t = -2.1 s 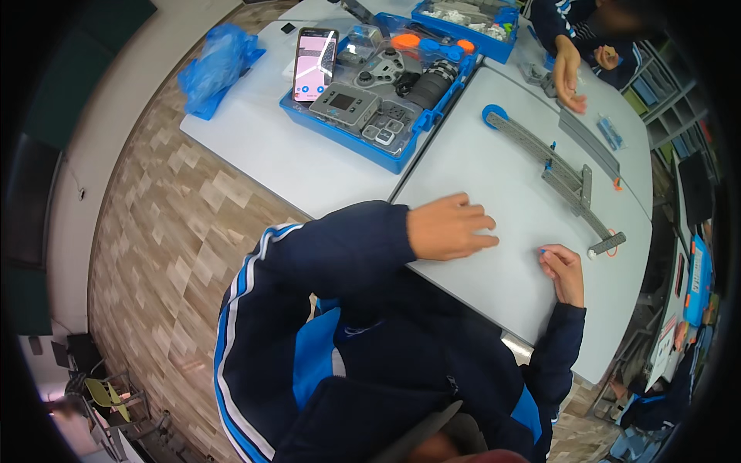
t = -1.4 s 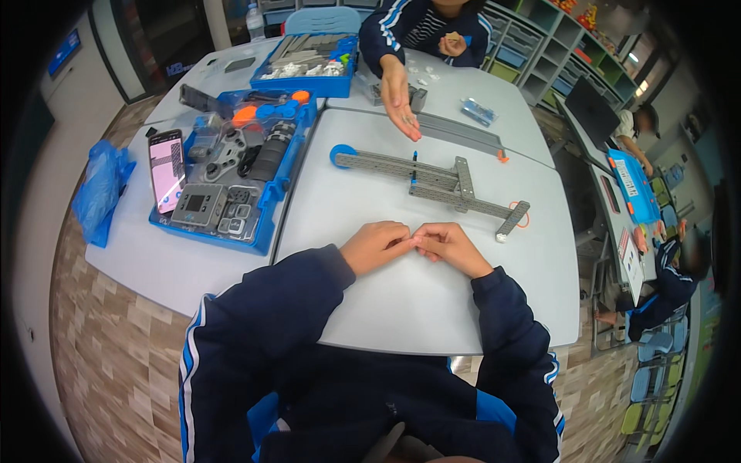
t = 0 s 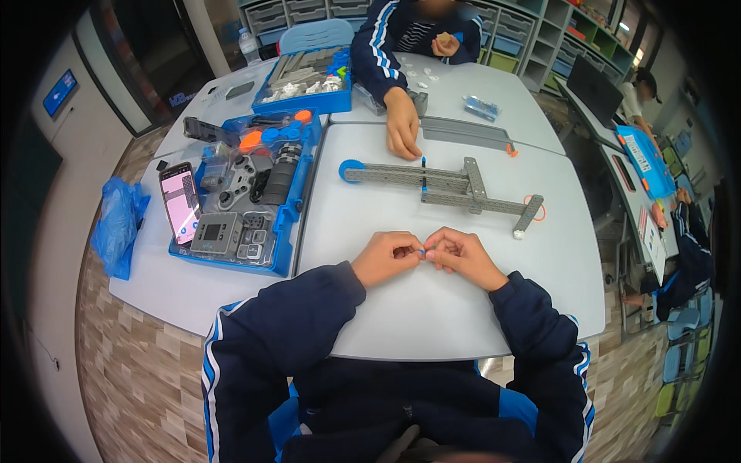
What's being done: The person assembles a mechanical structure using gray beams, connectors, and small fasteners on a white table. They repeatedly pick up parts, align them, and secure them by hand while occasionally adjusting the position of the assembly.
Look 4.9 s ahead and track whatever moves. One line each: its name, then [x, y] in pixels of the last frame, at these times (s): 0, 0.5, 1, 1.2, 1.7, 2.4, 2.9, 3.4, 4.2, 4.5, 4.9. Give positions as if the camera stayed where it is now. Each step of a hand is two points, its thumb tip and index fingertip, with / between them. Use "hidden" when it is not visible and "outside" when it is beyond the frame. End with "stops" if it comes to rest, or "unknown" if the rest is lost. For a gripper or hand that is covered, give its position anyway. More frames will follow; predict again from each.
small blue connector pin: [421, 252] [438, 231] [455, 210] hidden hidden hidden hidden hidden hidden hidden hidden
left hand: [420, 260]/[420, 258] [416, 240]/[419, 251] [410, 228]/[415, 245] [410, 229]/[416, 245] unknown
right hand: [430, 256]/[428, 250] [426, 240]/[424, 237] [460, 205]/[451, 209] [480, 212]/[472, 224] [514, 228]/[523, 229] [506, 204]/[507, 210] [512, 206]/[510, 203] [513, 204]/[511, 202] [528, 194]/[521, 201] [541, 223]/[535, 225] [527, 225]/[520, 223]

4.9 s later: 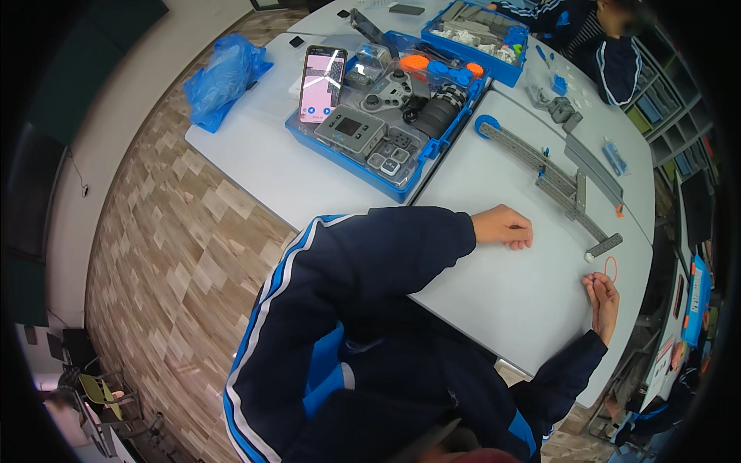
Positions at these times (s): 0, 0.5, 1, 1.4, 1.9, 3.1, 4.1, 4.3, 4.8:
left hand: [530, 236]/[525, 247] [529, 237]/[524, 248] [534, 236]/[532, 243] [575, 248]/[574, 234] [597, 245]/[595, 238] [601, 246]/[597, 256] [598, 246]/[596, 255] [596, 247]/[595, 254] [605, 240]/[610, 242]
right hand: [599, 279]/[594, 274] [594, 273]/[589, 274] [601, 268]/[597, 263] [606, 264]/[601, 262] [607, 262]/[601, 262] [603, 261]/[606, 261] [600, 255]/[603, 259] [600, 255]/[603, 260] [609, 265]/[603, 266]

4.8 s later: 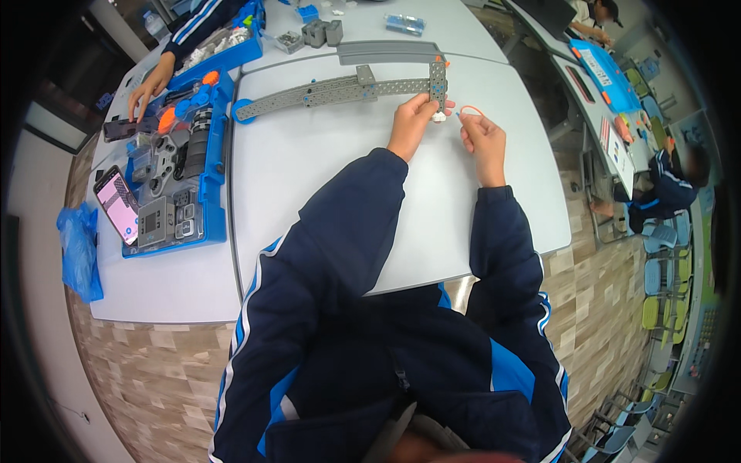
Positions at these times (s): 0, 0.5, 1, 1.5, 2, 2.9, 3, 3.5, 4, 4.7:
gray beam assembly with blue wheel: [342, 89] [323, 70] [323, 69] [328, 71] stops
small blue connector pin: [457, 115] [442, 63] [418, 62] hidden hidden hidden hidden hidden hidden hidden
left hand: [436, 101]/[446, 97] [419, 68]/[427, 68] [413, 62]/[425, 64] [414, 63]/[426, 64] [414, 65]/[426, 64] [414, 65]/[425, 66] [414, 67]/[425, 66] [414, 66]/[425, 64] [414, 68]/[425, 65] [415, 72]/[423, 70]
right hand: [464, 117]/[461, 122] [448, 69]/[447, 73] [422, 64]/[426, 62] [429, 65]/[432, 64] [431, 65]/[433, 66] [429, 65]/[433, 64] [431, 66]/[434, 64] [428, 67]/[432, 66] [423, 67]/[428, 64] [422, 70]/[431, 72]

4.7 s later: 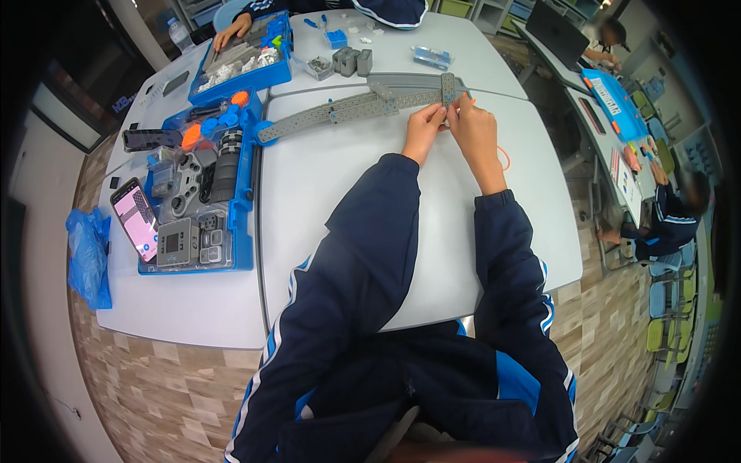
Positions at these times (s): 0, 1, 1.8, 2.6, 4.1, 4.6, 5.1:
gray beam assembly with blue wheel: [361, 106] [361, 106] [350, 77] [359, 76] stops
left hand: [444, 109]/[451, 106] [445, 109]/[450, 107] [431, 104]/[438, 103] [430, 114]/[437, 112] stops
right hand: [451, 108]/[459, 110] [455, 105]/[457, 111] [456, 118]/[446, 114] [457, 54]/[442, 47] [472, 58]/[457, 52] [594, 282]/[557, 280] [570, 377]/[550, 376]

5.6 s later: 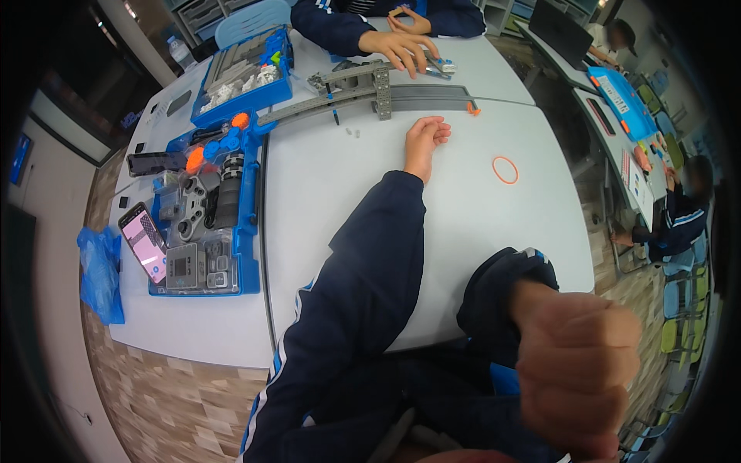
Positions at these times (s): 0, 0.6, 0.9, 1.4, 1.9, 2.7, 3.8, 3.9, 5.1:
gray beam assembly with blue wheel: [359, 93] [359, 93] [360, 92] [370, 122] [370, 137] [371, 134] [360, 125] [359, 126] [368, 116]
left hand: [434, 123]/[443, 120] [435, 83]/[450, 88] [442, 67]/[456, 71] [462, 125]/[473, 115] [459, 149]/[469, 144] [459, 143]/[466, 137] [442, 135]/[449, 132] [441, 136]/[448, 132] [455, 133]/[462, 126]
right hand: [525, 452]/[548, 457] [500, 58]/[483, 58] [481, 88]/[468, 86] [476, 114]/[477, 109] [462, 150]/[467, 144] [467, 142]/[471, 136] [455, 138]/[462, 135] [452, 140]/[459, 135] [461, 134]/[466, 137]

